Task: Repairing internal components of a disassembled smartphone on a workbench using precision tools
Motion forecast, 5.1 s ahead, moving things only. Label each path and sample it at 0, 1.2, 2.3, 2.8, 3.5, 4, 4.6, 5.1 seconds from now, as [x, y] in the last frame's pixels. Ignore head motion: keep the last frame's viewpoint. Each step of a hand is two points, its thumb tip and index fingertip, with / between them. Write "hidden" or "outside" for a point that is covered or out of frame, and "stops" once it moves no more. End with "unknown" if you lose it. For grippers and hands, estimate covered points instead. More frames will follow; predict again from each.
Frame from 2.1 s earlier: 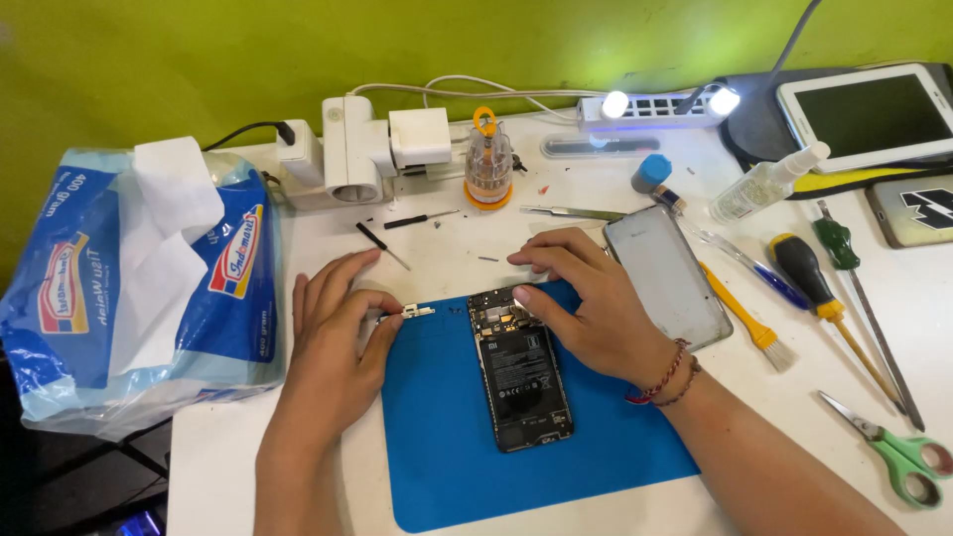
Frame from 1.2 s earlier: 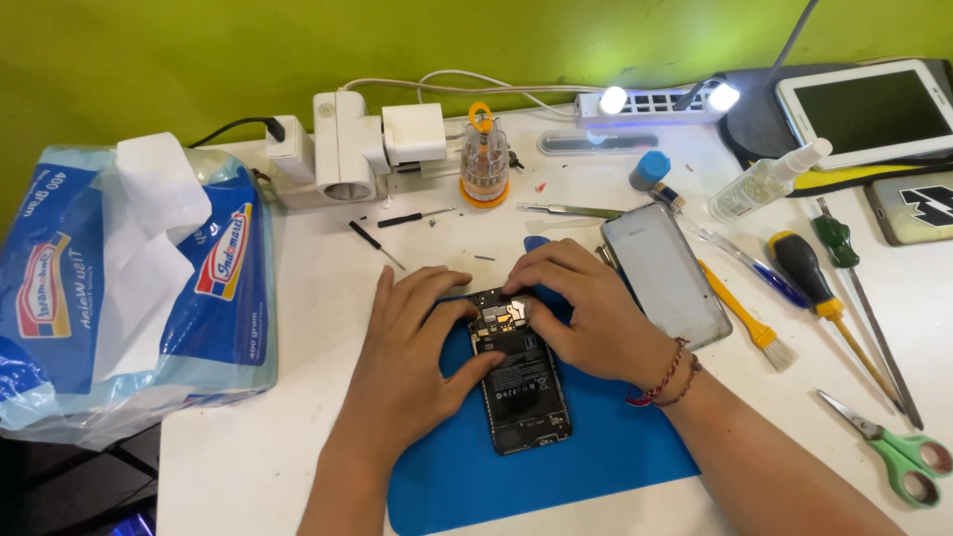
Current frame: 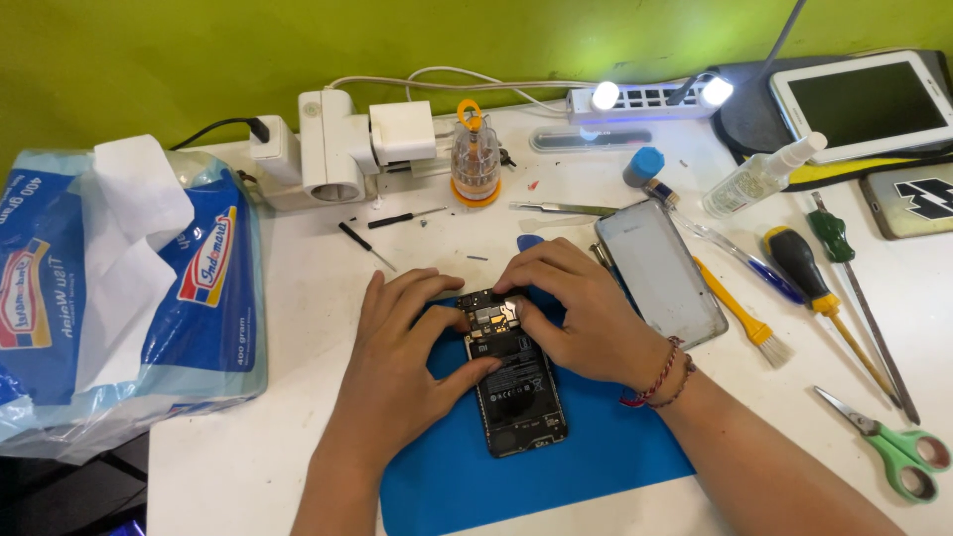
left hand: [492, 362]/[464, 330] [479, 358]/[468, 334] [463, 339]/[463, 333] [460, 337]/[463, 335] [460, 340]/[455, 334] [466, 328]/[449, 329] [454, 323]/[454, 330] [466, 329]/[453, 327]
right hand: [520, 298]/[497, 290] [516, 298]/[496, 289] [517, 299]/[497, 290] [516, 298]/[496, 290] [500, 326]/[477, 312] [504, 308]/[486, 295] [505, 307]/[487, 296] [501, 315]/[483, 308]

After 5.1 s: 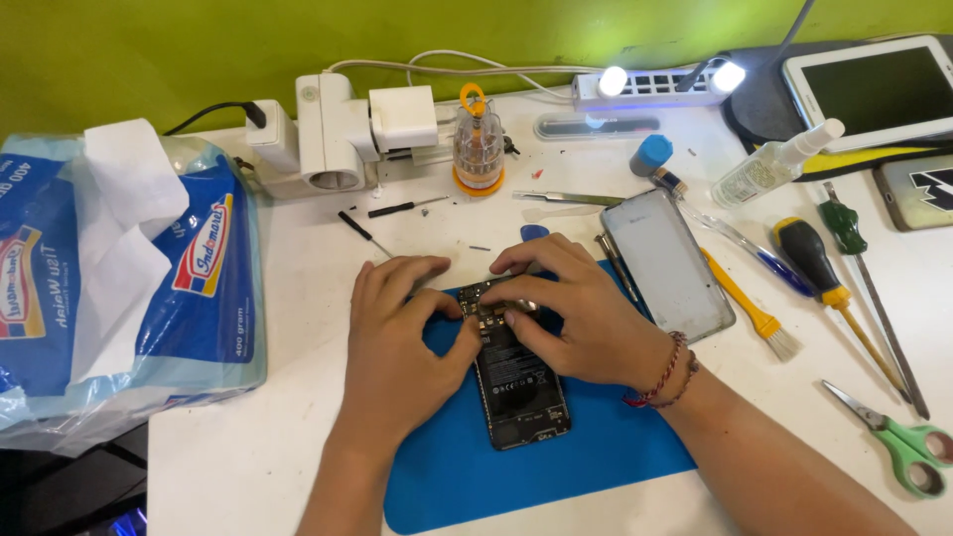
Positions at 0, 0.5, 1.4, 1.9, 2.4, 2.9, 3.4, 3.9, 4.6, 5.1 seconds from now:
left hand: [468, 321]/[455, 318] [465, 319]/[455, 322] [452, 332]/[455, 322] [462, 331]/[465, 322] stops
right hand: [504, 307]/[485, 300] [507, 307]/[485, 294] [500, 320]/[478, 320] [504, 317]/[480, 316] [505, 311]/[484, 305] stops

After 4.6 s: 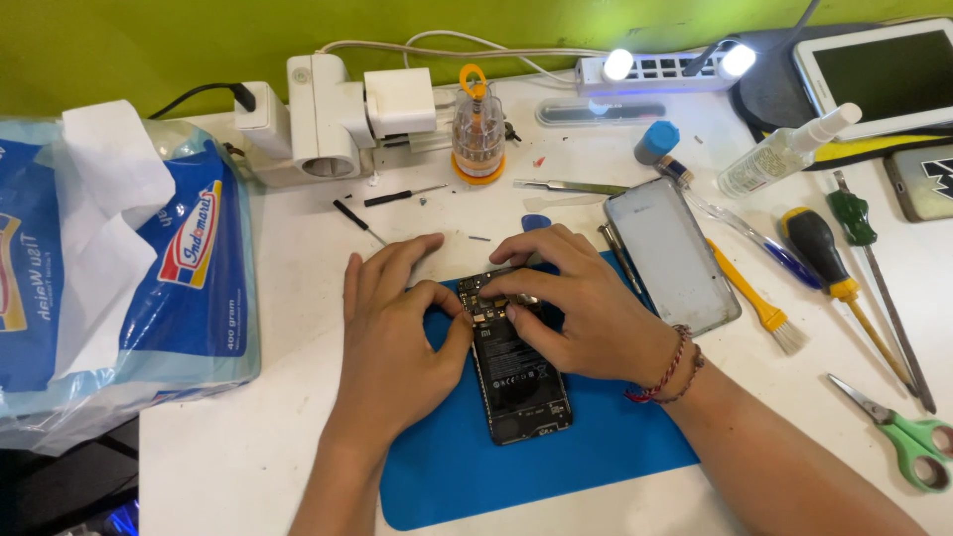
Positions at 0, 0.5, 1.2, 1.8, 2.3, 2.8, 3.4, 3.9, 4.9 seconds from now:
right hand: [507, 300]/[485, 294] [507, 301]/[485, 294] [507, 302]/[485, 295] [507, 302]/[485, 295] [509, 302]/[487, 295] [507, 302]/[485, 295] [507, 300]/[485, 294] [506, 308]/[487, 310] [502, 314]/[480, 314]

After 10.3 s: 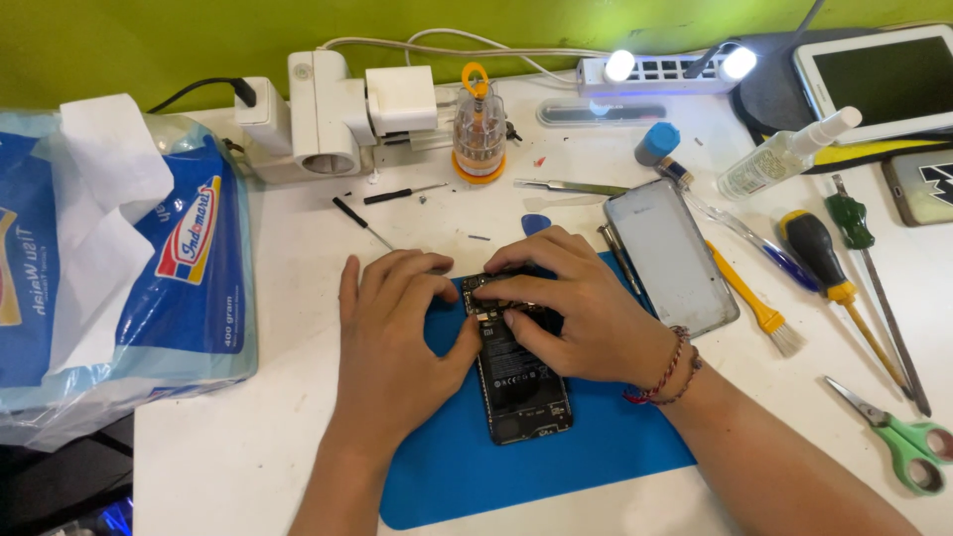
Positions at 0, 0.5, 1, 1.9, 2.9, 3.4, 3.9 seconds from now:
left hand: [469, 318]/[456, 302] [459, 321]/[456, 303] [472, 325]/[462, 296] [471, 331]/[474, 311] [475, 330]/[464, 310] [500, 348]/[471, 308] [509, 363]/[475, 308]
right hand: [503, 308]/[478, 295] [503, 309]/[478, 297] [503, 313]/[481, 313] [528, 274]/[497, 240] [516, 293]/[497, 295] [489, 334]/[495, 315] [482, 328]/[488, 311]

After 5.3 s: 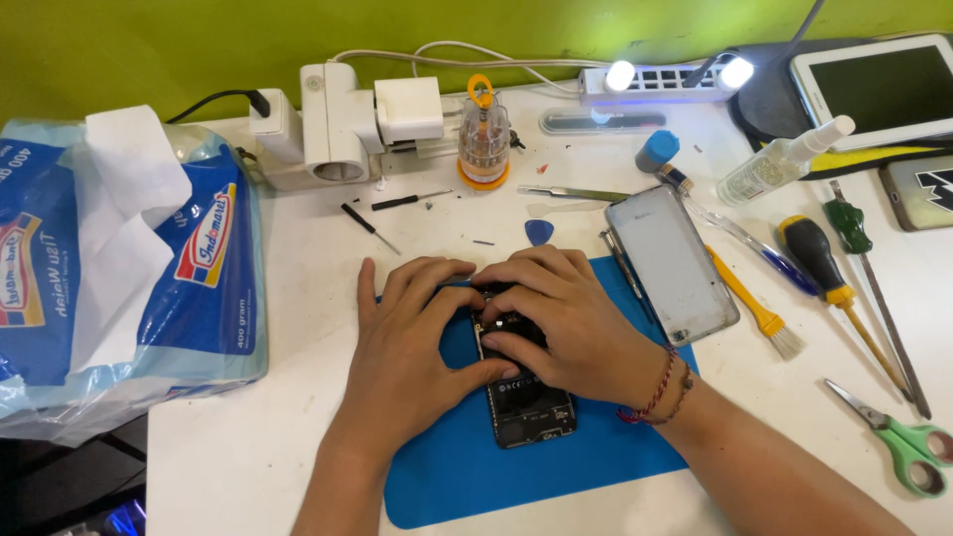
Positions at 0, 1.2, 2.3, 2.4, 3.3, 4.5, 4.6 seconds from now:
left hand: [512, 362]/[481, 312] [516, 370]/[490, 322] [511, 370]/[507, 325] [510, 373]/[505, 328] [511, 373]/[504, 320] stops
right hand: [482, 336]/[488, 318] [548, 288]/[531, 291] [557, 280]/[534, 289] [559, 281]/[535, 299] [552, 300]/[527, 311] [542, 298]/[533, 315] [544, 298]/[532, 313]

